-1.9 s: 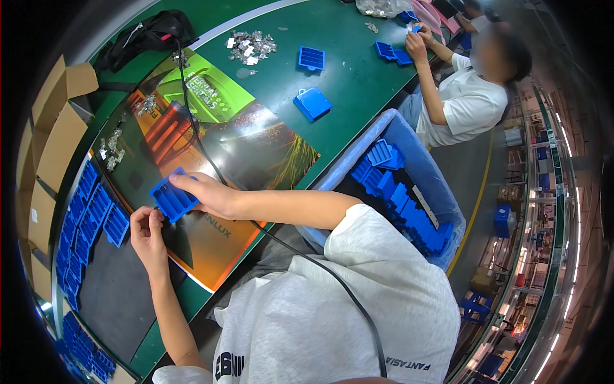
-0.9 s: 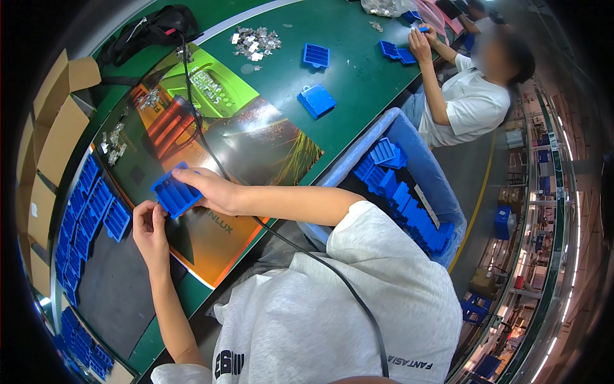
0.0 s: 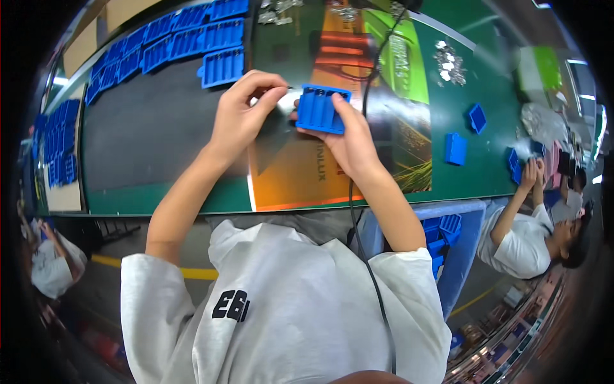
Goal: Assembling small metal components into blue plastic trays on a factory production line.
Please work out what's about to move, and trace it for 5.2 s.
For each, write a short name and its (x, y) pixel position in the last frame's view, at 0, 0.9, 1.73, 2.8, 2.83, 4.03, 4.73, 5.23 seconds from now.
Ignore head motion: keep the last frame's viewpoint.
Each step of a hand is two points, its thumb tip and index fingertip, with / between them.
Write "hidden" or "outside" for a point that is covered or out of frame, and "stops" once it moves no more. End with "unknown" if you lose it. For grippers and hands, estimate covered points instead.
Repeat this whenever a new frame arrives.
blue plastic battery tray: (322, 109) (314, 113) (309, 114) (319, 111) (319, 111) (311, 111) (308, 114) (316, 117)
small metal contact plate: (290, 87) (292, 89) (292, 94) (293, 101) (294, 99) (295, 92) hidden hidden
left hand: (279, 92)/(282, 87) (284, 93)/(285, 88) (284, 98)/(286, 92) (288, 95)/(297, 100) (287, 95)/(296, 100) (287, 95)/(303, 95) (292, 95)/(301, 103) (298, 102)/(302, 94)
right hand: (340, 94)/(313, 93) (350, 89)/(303, 95) (344, 89)/(297, 99) (308, 116)/(313, 98) (308, 115)/(314, 97) (316, 118)/(315, 86) (313, 120)/(313, 89) (302, 123)/(305, 103)

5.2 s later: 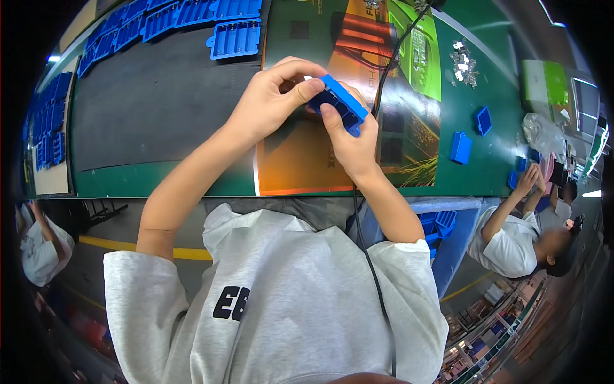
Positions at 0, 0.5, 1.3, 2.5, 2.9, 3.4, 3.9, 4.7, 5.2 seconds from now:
blue plastic battery tray: (338, 103) (334, 106) (327, 99) (488, 156) (508, 142) stops
blue plastic battery tray: (460, 148) (460, 148) (460, 148) (460, 148) (460, 148) (460, 148) (427, 96) (328, 97) (344, 98)
left hand: (320, 85)/(323, 77) (319, 88)/(317, 79) (320, 81)/(316, 76) (291, 66)/(298, 66) (299, 75)/(305, 74) (304, 78)/(310, 77) (304, 80)/(311, 78) (315, 79)/(310, 70) (345, 78)/(354, 64)
right hand: (321, 107)/(325, 86) (314, 113)/(324, 89) (328, 100)/(314, 95) (496, 163)/(483, 166) (497, 169)/(494, 164) (468, 145)/(479, 147) (462, 98)/(417, 72) (341, 74)/(329, 74) (379, 60)/(333, 64)

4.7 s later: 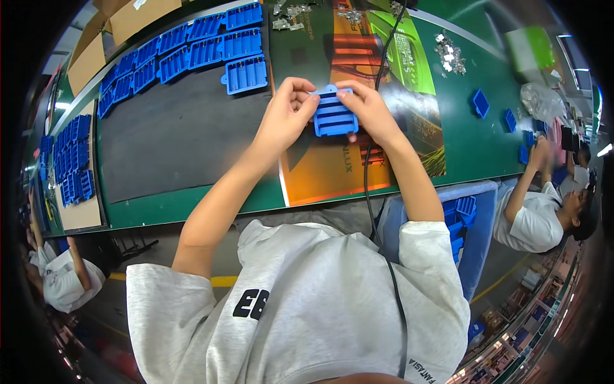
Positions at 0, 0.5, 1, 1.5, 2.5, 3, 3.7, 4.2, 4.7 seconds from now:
blue plastic battery tray: (335, 111) (347, 109) (374, 74) (375, 72) (371, 70) (371, 72) (349, 90) (352, 99) (346, 151)
small metal spring contact: hidden hidden hidden hidden hidden (374, 4) (300, 74) (313, 87) (333, 103)
left hand: (320, 97)/(315, 91) (345, 92)/(351, 79) (383, 13)/(387, 5) (386, 12)/(385, 8) outside/(364, 1) (375, 6)/(371, 5) (293, 66)/(302, 66) (311, 77)/(313, 79) (331, 90)/(330, 82)
right hand: (342, 89)/(332, 91) (370, 71)/(333, 82) (397, 63)/(365, 53) (397, 61)/(376, 53) (392, 60)/(368, 52) (395, 59)/(363, 53) (359, 77)/(334, 76) (357, 79)/(345, 83) (326, 112)/(326, 116)

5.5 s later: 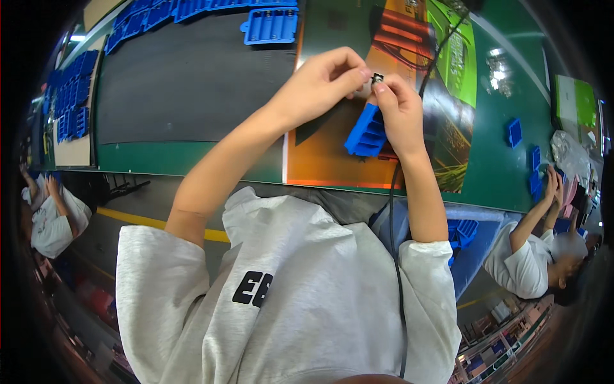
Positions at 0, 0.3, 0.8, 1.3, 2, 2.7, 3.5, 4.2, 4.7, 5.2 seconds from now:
blue plastic battery tray: (367, 131) (369, 132) (374, 132) (393, 88) (353, 85) (349, 90) (357, 99) (364, 101) (379, 108) (374, 123)
small metal spring contact: (377, 80) (368, 85) (360, 92) (354, 48) (364, 63) (368, 75) hidden hidden hidden hidden
left hand: (369, 74)/(365, 80) (366, 76)/(366, 76) (356, 85)/(359, 85) (348, 53)/(350, 49) (353, 63)/(355, 52) (357, 76)/(361, 65) (363, 81)/(365, 72) (367, 87)/(368, 78) (371, 104)/(375, 92) (376, 136)/(388, 122)
right hand: (373, 84)/(371, 92) (365, 92)/(364, 96) (362, 97)/(362, 97) (417, 66)/(383, 66) (367, 88)/(353, 75) (361, 91)/(348, 79) (377, 79)/(356, 87) (380, 85)/(366, 88) (380, 104)/(373, 88) (376, 133)/(376, 107)

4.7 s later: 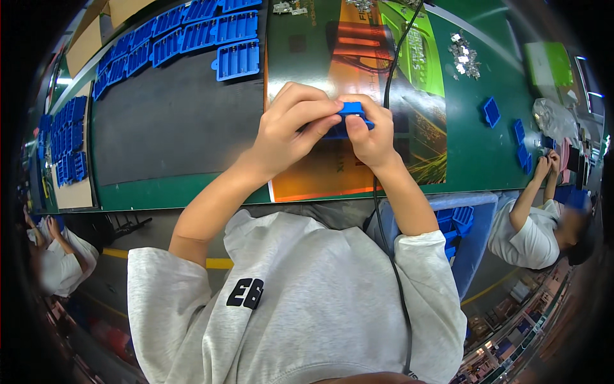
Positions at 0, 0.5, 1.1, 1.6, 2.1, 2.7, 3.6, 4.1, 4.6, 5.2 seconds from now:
blue plastic battery tray: (343, 119) (339, 134) (344, 124) (333, 102) (353, 66) (357, 68) (326, 98) (331, 94) (353, 98) (332, 90)
small metal contact plate: hidden hidden hidden hidden hidden (332, 61) (312, 83) (304, 84) (307, 80) (300, 69)
left hand: (336, 117)/(336, 106) (344, 146)/(348, 131) (339, 134)/(339, 119) (314, 61)/(314, 60) (297, 5)/(302, 0) (326, 64)/(327, 56) (303, 76)/(305, 71) (291, 75)/(305, 72) (297, 75)/(305, 67) (290, 73)/(295, 66)
right hand: (342, 115)/(337, 102) (341, 143)/(340, 119) (343, 127)/(338, 116) (357, 79)/(335, 89) (378, 58)/(346, 55) (379, 61)/(351, 58) (339, 86)/(316, 87) (344, 84)/(321, 84) (366, 79)/(331, 74) (349, 83)/(327, 81)

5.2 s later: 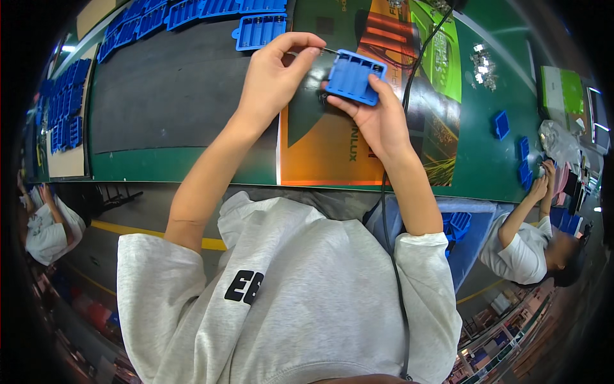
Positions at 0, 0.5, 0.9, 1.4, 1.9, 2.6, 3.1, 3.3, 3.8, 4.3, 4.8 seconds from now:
blue plastic battery tray: (356, 78) (338, 87) (335, 88) (335, 88) (334, 87) (345, 99) (354, 104) (356, 106) (358, 99) (404, 67) (414, 62)
small metal contact plate: (328, 51) (336, 66) (333, 64) hidden hidden hidden hidden hidden hidden hidden hidden
left hand: (318, 52)/(323, 47) (326, 65)/(332, 58) (322, 62)/(326, 56) (327, 68)/(330, 60) (320, 65)/(324, 58) (337, 80)/(338, 73) (344, 103)/(344, 85) (344, 101)/(347, 84) (349, 95)/(339, 79) outside outside
right hand: (375, 74)/(351, 67) (357, 83)/(334, 74) (352, 85)/(331, 73) (352, 86)/(330, 76) (352, 85)/(331, 75) (352, 90)/(341, 81) (343, 108)/(358, 91) (344, 107)/(359, 91) (345, 102)/(354, 86) (428, 61)/(397, 50) (444, 67)/(415, 46)

